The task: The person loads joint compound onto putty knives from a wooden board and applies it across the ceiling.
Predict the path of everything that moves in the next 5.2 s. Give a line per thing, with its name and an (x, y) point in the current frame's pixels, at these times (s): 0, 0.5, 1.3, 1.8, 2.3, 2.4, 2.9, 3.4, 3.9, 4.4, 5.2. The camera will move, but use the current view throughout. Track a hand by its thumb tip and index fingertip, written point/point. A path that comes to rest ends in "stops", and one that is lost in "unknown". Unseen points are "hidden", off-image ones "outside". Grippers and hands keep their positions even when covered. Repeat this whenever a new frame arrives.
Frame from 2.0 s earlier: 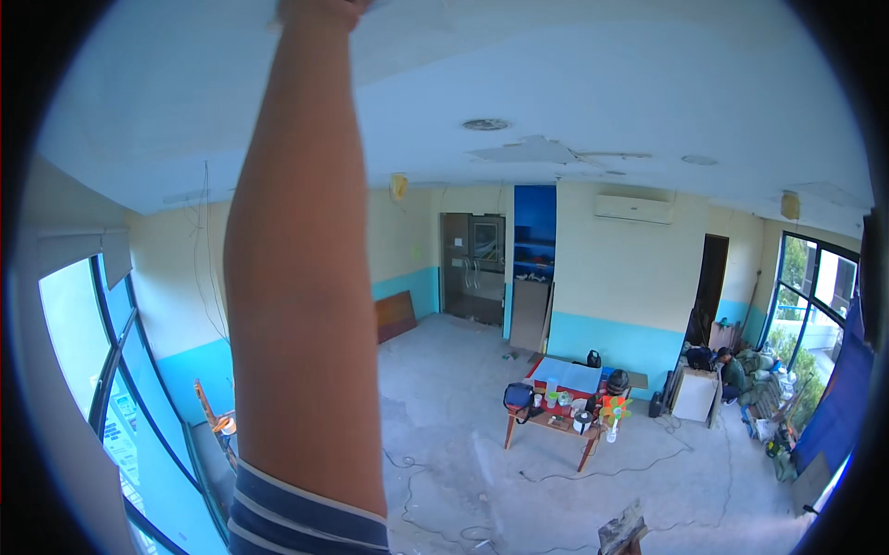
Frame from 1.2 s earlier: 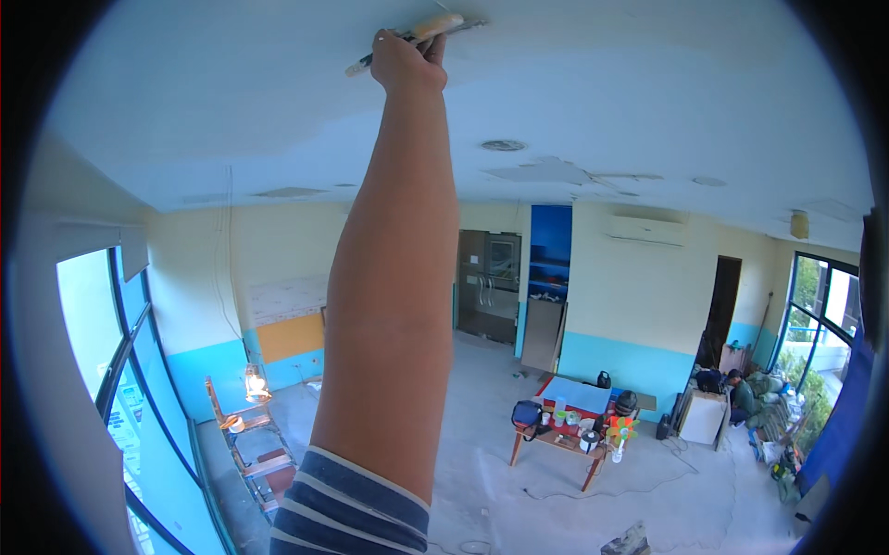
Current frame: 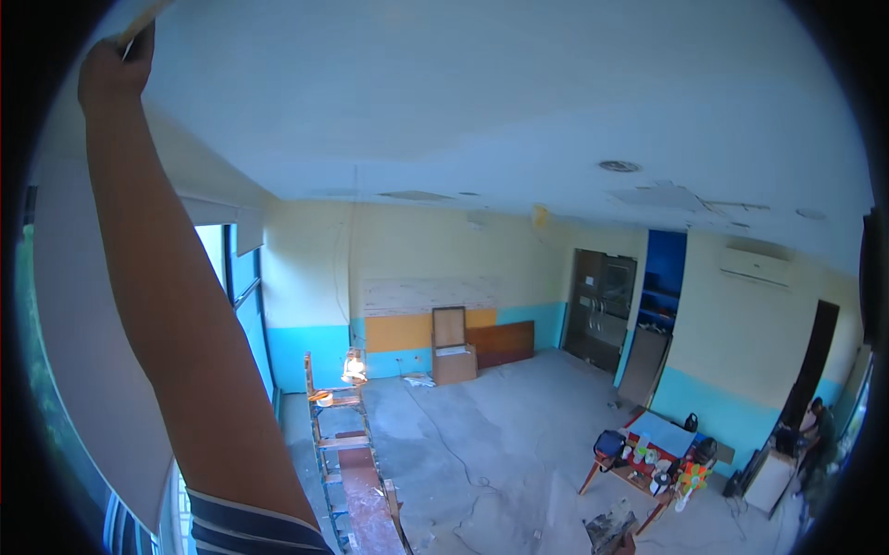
wide putty knife with light wooden grip: (142, 19) (481, 109) (556, 57) (303, 3) (158, 60) (207, 140) (517, 443) (542, 503) (541, 506) (476, 514) (520, 553)
smaller compound-covered putty knife: (610, 531) outside outside outside (594, 531) (588, 542) (582, 522) (587, 525) (583, 527) outside hidden
left hand: (149, 25)/(127, 40) (489, 124)/(472, 108) (523, 48)/(532, 50) (234, 1)/outside (151, 71)/(141, 64) (169, 136)/(160, 133) (502, 457)/(500, 447) (536, 509)/(548, 498) (523, 508)/(539, 501) (460, 514)/(464, 512) (504, 549)/(511, 549)
right hand: (635, 533)/(623, 521) outside/(630, 548) outside (638, 551)/(631, 542) (615, 539)/(606, 531) (610, 536)/(602, 527) (606, 524)/(593, 516) (606, 528)/(600, 525) (598, 536)/(594, 530) outside unknown

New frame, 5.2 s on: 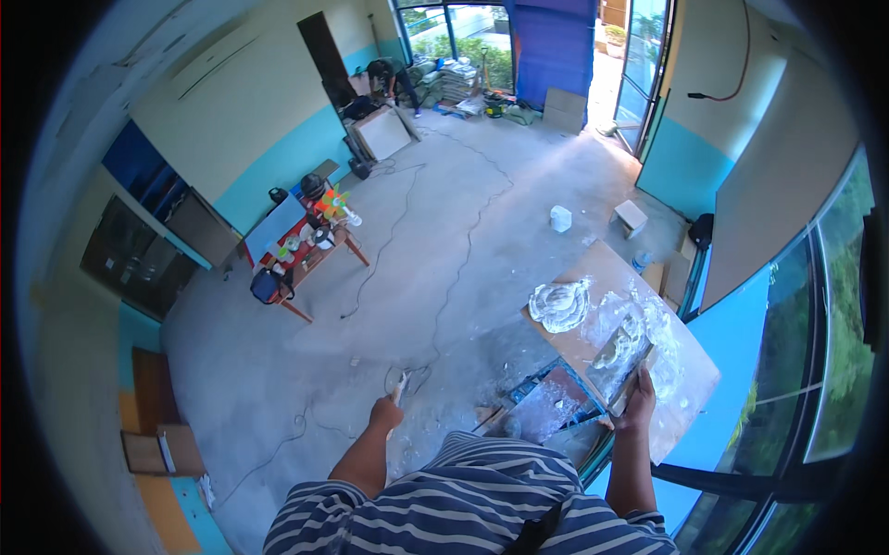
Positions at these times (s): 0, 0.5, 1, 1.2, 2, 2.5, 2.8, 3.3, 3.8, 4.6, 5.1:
wide putty knife with light wooden grip: (399, 391) (431, 376) (440, 374) (452, 375) (492, 379) (502, 401) (516, 415) (569, 514) outside outside outside
smaller compound-covered putty knife: (622, 361) (636, 431) (632, 475) (631, 488) (612, 529) outside outside outside outside outside outside
left hand: (397, 409)/(394, 400) (424, 393)/(425, 384) (429, 389)/(432, 381) (440, 389)/(443, 381) (474, 389)/(479, 382) (482, 413)/(491, 402) (502, 424)/(509, 411) (581, 497)/(589, 504) (612, 541)/(616, 553) outside outside
right hand: (642, 366)/(627, 353) (655, 443)/(649, 426) (645, 487)/(642, 470) (643, 502)/(642, 485) (618, 546)/(622, 528) outside outside outside outside outside outside

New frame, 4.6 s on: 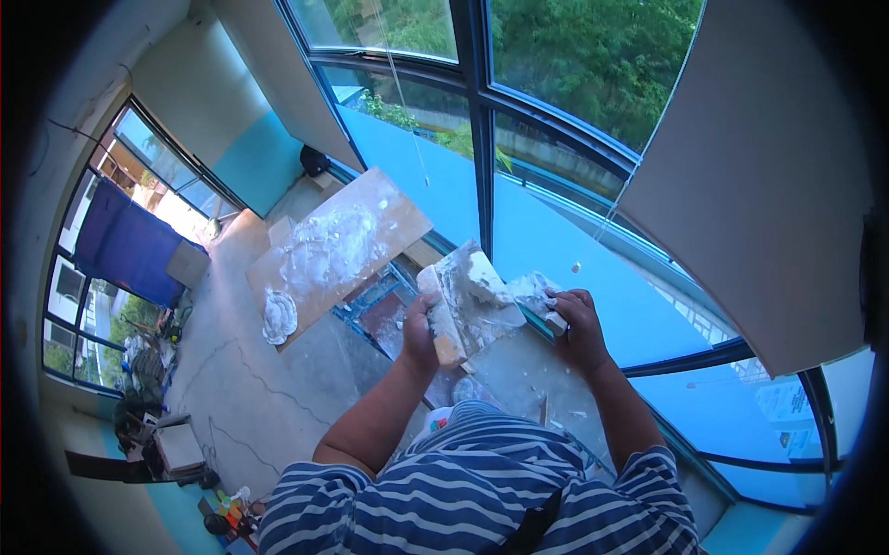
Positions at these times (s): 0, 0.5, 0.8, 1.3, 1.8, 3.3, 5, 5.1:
wide putty knife with light wooden grip: (469, 301) (476, 294) (480, 326) (466, 328) (455, 341) (391, 263) hidden hidden
smaller compound-covered putty knife: (539, 301) (526, 305) (525, 293) (548, 289) (567, 310) (492, 245) (502, 204) (510, 209)
left hand: (433, 293)/(457, 280) (474, 329)/(473, 304) (479, 356)/(478, 324) (458, 351)/(459, 334) (433, 344)/(438, 332) (389, 280)/(391, 272) unknown
right hand: (550, 321)/(552, 306) (546, 299)/(523, 290) (544, 294)/(525, 290) (577, 292)/(554, 281) (596, 311)/(573, 294) (515, 238)/(498, 234) (532, 238)/(527, 224) (534, 224)/(521, 219)

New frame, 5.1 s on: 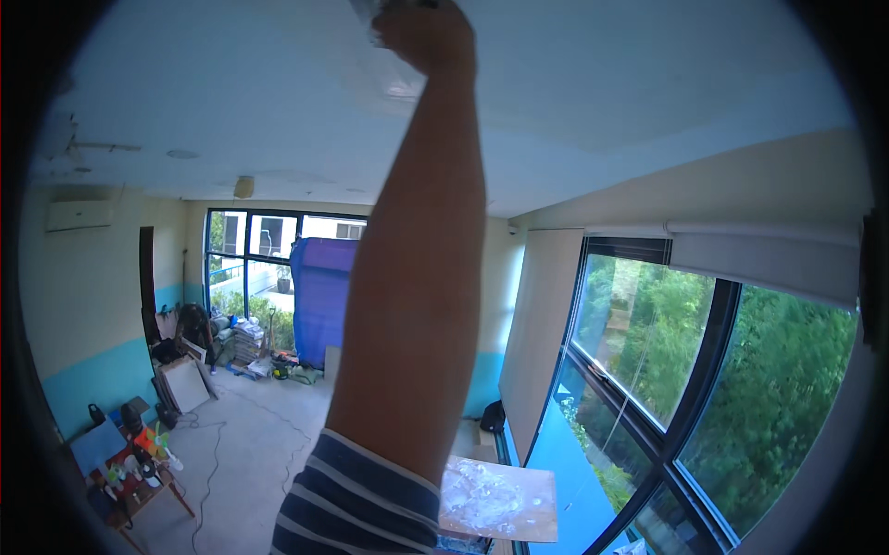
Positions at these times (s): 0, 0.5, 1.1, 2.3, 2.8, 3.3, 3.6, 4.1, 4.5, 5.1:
wide putty knife with light wooden grip: (378, 8) (342, 10) (466, 7) (733, 157) (677, 60) (568, 52) (655, 99) (758, 84) (712, 97) outside
smaller compound-covered putty knife: (635, 554) outside outside hidden outside outside hidden hidden hidden hidden
left hand: (435, 1)/(405, 6) (369, 29)/(346, 22) (519, 23)/(476, 8) (734, 161)/(722, 151) (630, 50)/(639, 53) (543, 51)/(534, 44) (690, 111)/(663, 110) (785, 102)/(754, 95) (684, 85)/(689, 85) outside

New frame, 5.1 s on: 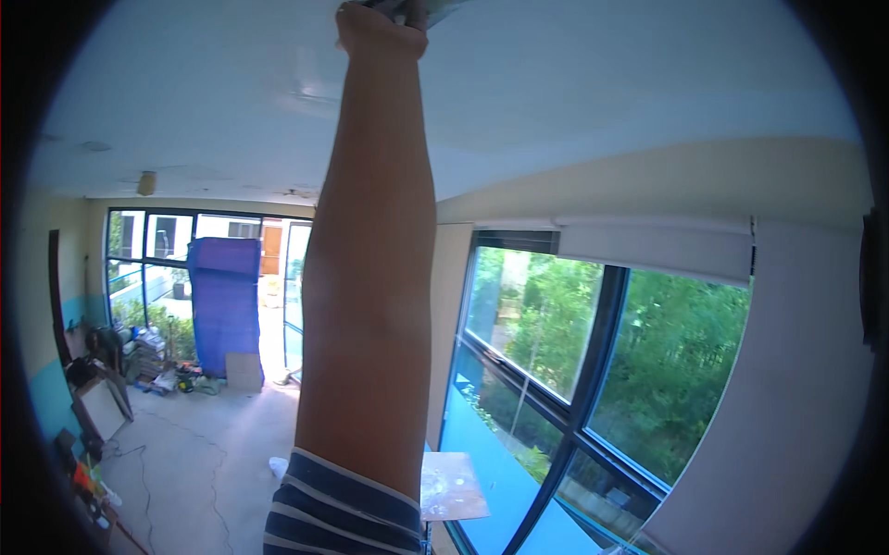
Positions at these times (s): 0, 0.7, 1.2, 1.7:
wide putty knife with light wooden grip: (428, 10) (129, 26) (358, 429) (444, 492)
smaller compound-covered putty knife: hidden (545, 529) (485, 501) (471, 505)
right hand: outside (550, 545)/(549, 530) (506, 496)/(488, 493) (486, 499)/(473, 499)

